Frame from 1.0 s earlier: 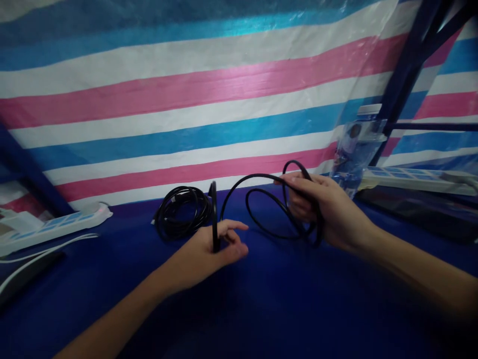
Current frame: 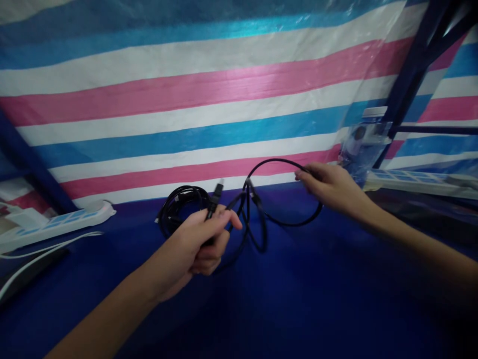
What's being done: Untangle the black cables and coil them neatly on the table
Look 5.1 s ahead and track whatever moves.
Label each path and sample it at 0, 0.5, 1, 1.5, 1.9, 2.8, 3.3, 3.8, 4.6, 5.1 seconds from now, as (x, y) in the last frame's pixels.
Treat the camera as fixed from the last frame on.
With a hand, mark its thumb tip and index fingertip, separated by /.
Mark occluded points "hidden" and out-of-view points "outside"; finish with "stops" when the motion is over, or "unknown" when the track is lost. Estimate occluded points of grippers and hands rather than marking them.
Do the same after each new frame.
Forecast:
black HDMI cable: (255, 207) (271, 189) (256, 214) (257, 213) (227, 228) (254, 253) (257, 245) (268, 265) (253, 217) (255, 223)
left hand: (230, 211)/(239, 230) (218, 202)/(221, 212) (210, 194)/(217, 201) (242, 229)/(243, 231) (221, 205)/(234, 223) (247, 240)/(242, 256) (231, 218)/(221, 252) (271, 261)/(262, 264) (247, 235)/(236, 221) (242, 228)/(231, 209)
right hand: (294, 175)/(302, 184) (358, 140)/(353, 149) (304, 215)/(279, 245) (271, 217)/(278, 245) (258, 279)/(251, 279) (264, 221)/(254, 222) (281, 188)/(277, 189) (279, 239)/(250, 202) (264, 216)/(260, 211) (264, 216)/(261, 211)

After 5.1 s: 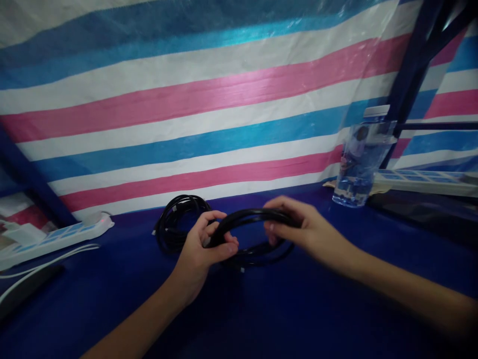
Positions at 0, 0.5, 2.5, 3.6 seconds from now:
black HDMI cable: (252, 237) (251, 243) (192, 222) (245, 208)
black coiled cable: (184, 222) (184, 222) (184, 222) (252, 208)
left hand: (239, 244)/(227, 222) (233, 248)/(232, 240) (187, 216)/(179, 214) (254, 222)/(253, 205)
right hand: (261, 230)/(259, 224) (263, 248)/(252, 253) (199, 210)/(203, 207) (247, 199)/(250, 199)

